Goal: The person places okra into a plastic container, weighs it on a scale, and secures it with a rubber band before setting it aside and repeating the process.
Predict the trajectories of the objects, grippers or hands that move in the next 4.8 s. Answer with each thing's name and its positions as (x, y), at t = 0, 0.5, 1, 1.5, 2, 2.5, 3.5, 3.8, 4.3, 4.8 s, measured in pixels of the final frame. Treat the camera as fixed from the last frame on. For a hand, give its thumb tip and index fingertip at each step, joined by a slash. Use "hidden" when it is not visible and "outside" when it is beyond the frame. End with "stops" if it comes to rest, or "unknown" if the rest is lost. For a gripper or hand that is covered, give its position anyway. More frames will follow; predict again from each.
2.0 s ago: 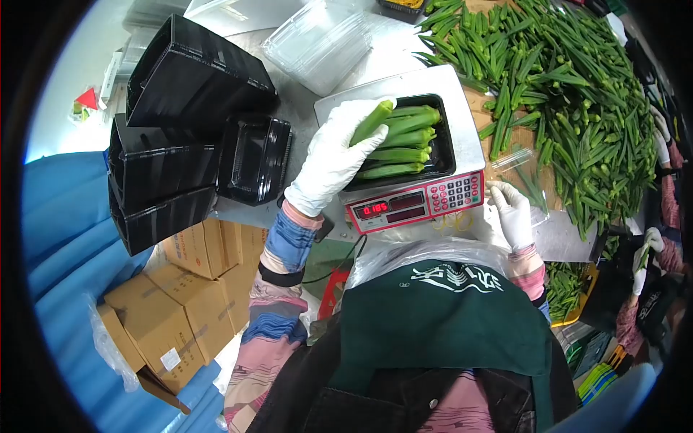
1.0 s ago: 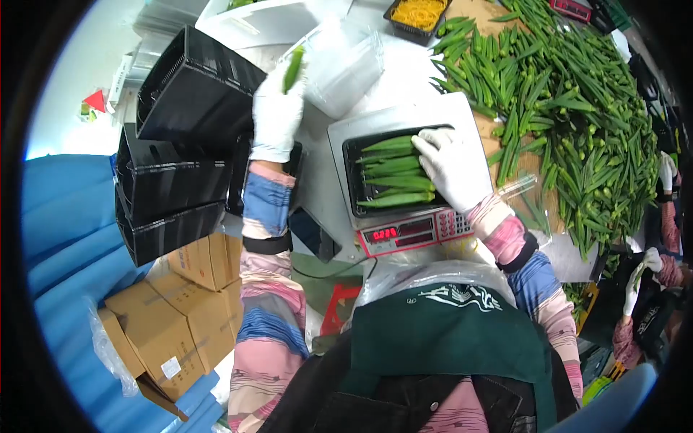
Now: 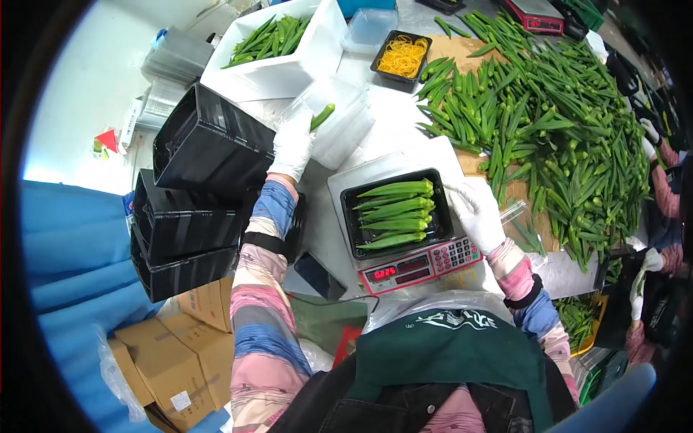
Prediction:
black plastic tray of okra: (396, 213) (396, 213) (396, 213) (394, 215) (389, 216) (391, 214) (392, 220) (391, 218) (403, 207) (424, 211)
clear plastic lid: (324, 111) (296, 72) (390, 204) (393, 211) (388, 212) (390, 212) (392, 219) (391, 219) (404, 207) (425, 214)
green okra pod: (322, 117) (255, 106) (313, 196) (332, 181) (330, 194) (329, 190) (341, 232) (321, 206) (339, 206) (359, 221)
left hand: (311, 132)/(310, 114) (273, 100)/(271, 100) (331, 196)/(344, 187) (346, 183)/(348, 176) (344, 192)/(344, 183) (345, 191)/(350, 186) (352, 229)/(340, 207) (335, 210)/(334, 199) (354, 210)/(351, 201) (367, 231)/(370, 226)
right hand: (452, 200)/(448, 184) (478, 194)/(482, 169) (439, 198)/(447, 165) (430, 181)/(436, 152) (428, 182)/(427, 163) (429, 181)/(427, 165) (426, 198)/(431, 167) (446, 224)/(446, 226) (462, 196)/(457, 192) (437, 260)/(435, 254)

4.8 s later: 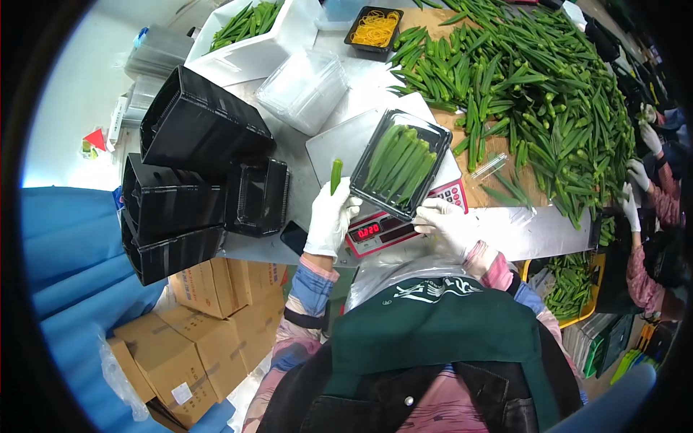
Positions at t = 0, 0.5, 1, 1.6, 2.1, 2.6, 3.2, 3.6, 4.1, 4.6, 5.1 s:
black plastic tray of okra: (401, 163) (407, 161) (408, 162) (429, 199) (437, 218) (445, 222) (394, 176) (400, 172) (460, 196) (449, 202) (511, 228)
clear plastic lid: (401, 163) (407, 161) (405, 160) (422, 196) (429, 215) (436, 219) (383, 176) (393, 172) (457, 196) (445, 201) (511, 228)
green okra pod: (336, 175) (355, 189) (363, 109) (378, 120) (365, 164) hidden hidden hidden hidden hidden hidden
yellow rubber band: hidden hidden hidden hidden hidden hidden hidden hidden hidden (527, 119) (574, 156)
left hand: (344, 183)/(348, 180) (367, 200)/(369, 200) (369, 116)/(377, 115) (375, 133)/(398, 134) (383, 185)/(370, 151) (406, 211)/(402, 173) (362, 195)/(380, 182) (375, 192)/(385, 173) (442, 229)/(450, 192) (419, 218)/(441, 177) (495, 222)/(500, 185)
right hand: (418, 209)/(416, 205) (444, 205)/(438, 200) (425, 162)/(433, 143) (461, 153)/(454, 136) (481, 165)/(459, 152) (486, 165)/(464, 153) (483, 210)/(478, 209) (468, 230)/(465, 229) (481, 193)/(475, 190) (548, 117)/(515, 116) (593, 169)/(568, 148)

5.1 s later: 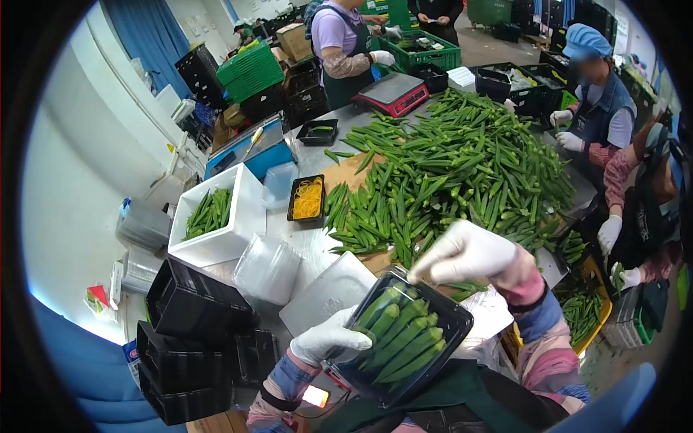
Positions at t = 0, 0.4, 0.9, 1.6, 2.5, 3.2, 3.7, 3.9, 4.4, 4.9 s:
black plastic tray of okra: (400, 339) (386, 326) (378, 315) (382, 334) (392, 336) (362, 270) (351, 169) (348, 180) stops
clear plastic lid: (400, 339) (387, 326) (375, 315) (380, 334) (391, 336) (362, 270) (350, 168) (348, 178) stops
green okra pod: hidden hidden hidden hidden hidden hidden hidden hidden (372, 282) (364, 311)
yellow rubber band: (412, 278) (482, 279) (450, 263) (431, 254) (383, 266) (368, 267) (351, 168) (348, 176) (335, 170) hidden
left hand: (373, 343)/(390, 312) (366, 322)/(380, 300) (359, 321)/(370, 323) (359, 340)/(375, 314) (366, 342)/(380, 311) (333, 274)/(342, 266) (334, 169)/(338, 170) (335, 183)/(340, 190) (374, 248)/(383, 241) (359, 285)/(363, 274)
right hand: (427, 279)/(410, 273) (456, 322)/(442, 314) (389, 288)/(375, 297) (414, 250)/(413, 260) (377, 252)/(367, 259) (416, 261)/(411, 257) (420, 267)/(414, 267) (422, 261)/(416, 263) (373, 279)/(369, 276) (368, 303)/(364, 309)

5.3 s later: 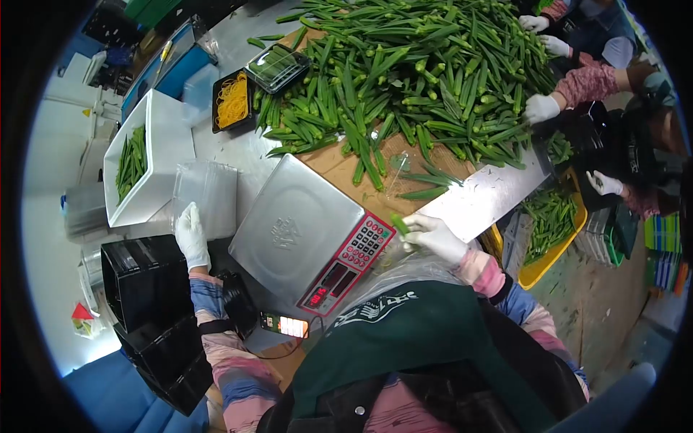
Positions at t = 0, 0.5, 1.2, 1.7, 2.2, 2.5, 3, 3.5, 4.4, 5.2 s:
green okra pod: (401, 226) (462, 206) (458, 209) (462, 204) (447, 199) (446, 203) (443, 209) (440, 215) (335, 227) (311, 207)
black plastic tray: (237, 303) (237, 303) (237, 303) (237, 303) (237, 303) (237, 303) (225, 305) (230, 255) (304, 222) (304, 228)
left hand: (193, 207)/(191, 203) (198, 204)/(200, 207) (184, 200)/(182, 201) (194, 212)/(189, 204) (219, 332)/(225, 328) (236, 328)/(236, 327) (235, 325)/(238, 328) (247, 303)/(244, 302) (320, 274)/(311, 254) (341, 228)/(335, 204)
right hand: (404, 238)/(398, 229) (456, 212)/(455, 213) (454, 213)/(452, 216) (457, 209)/(454, 212) (444, 205)/(442, 210) (452, 203)/(448, 201) (452, 203)/(448, 208) (435, 226)/(431, 217) (339, 243)/(333, 231) (492, 190)/(499, 173)

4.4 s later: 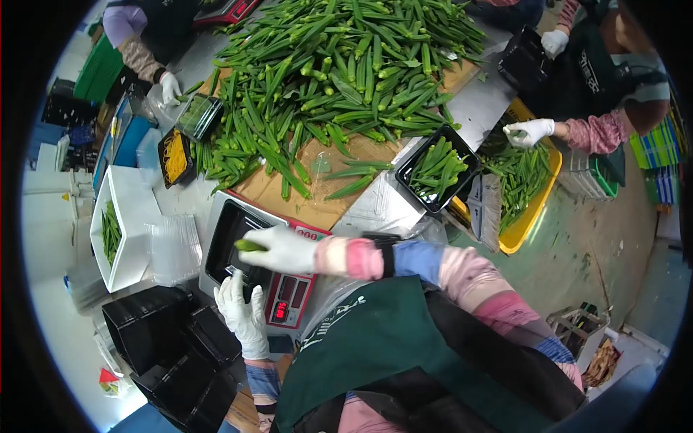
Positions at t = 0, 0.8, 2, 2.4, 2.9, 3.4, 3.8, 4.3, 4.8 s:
green okra pod: (250, 246) (224, 234) (247, 254) stops
black plastic tray of okra: (437, 168) (437, 168) (437, 168) (437, 168) (437, 168) (440, 170) (341, 177) (320, 235) (341, 245)
left hand: (256, 290)/(239, 274) (244, 246)/(236, 226) (232, 255)/(216, 241) (239, 250)/(224, 237) (251, 240)/(238, 226) (324, 229)/(314, 209) (333, 214)/(325, 188) (281, 252)/(293, 229) (322, 275)/(324, 245)
right hand: (243, 259)/(245, 250) (405, 163)/(408, 143) (466, 181)/(452, 183) (472, 195)/(455, 197) (508, 185)/(505, 181) (473, 175)/(474, 165) (397, 180)/(391, 159) (328, 227)/(312, 195) (360, 214)/(350, 197)

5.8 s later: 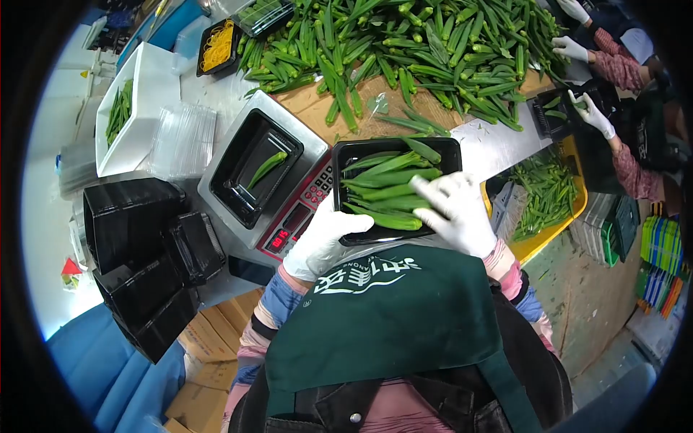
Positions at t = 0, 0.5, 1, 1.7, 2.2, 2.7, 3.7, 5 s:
green okra pod: (267, 168) (267, 168) (267, 168) (267, 168) (267, 168) (305, 126) (386, 54) (259, 119)
black plastic tray: (257, 168) (257, 168) (257, 168) (257, 168) (257, 168) (257, 168) (367, 57) (316, 74)
black plastic tray of okra: (397, 189) (409, 201) (415, 203) (419, 202) (418, 202) (290, 167) (250, 169) (250, 169)
left hand: (374, 220)/(378, 182) (378, 230)/(381, 190) (383, 231)/(393, 191) (387, 228)/(398, 194) (388, 228)/(395, 192) (264, 208)/(262, 181) (184, 225)/(174, 221) (164, 212)/(156, 204)
right hand: (420, 212)/(416, 182) (428, 234)/(423, 210) (461, 205)/(463, 184) (457, 208)/(466, 193) (442, 204)/(442, 177) (404, 140)/(402, 122) (421, 80)/(422, 78) (265, 131)/(252, 115)

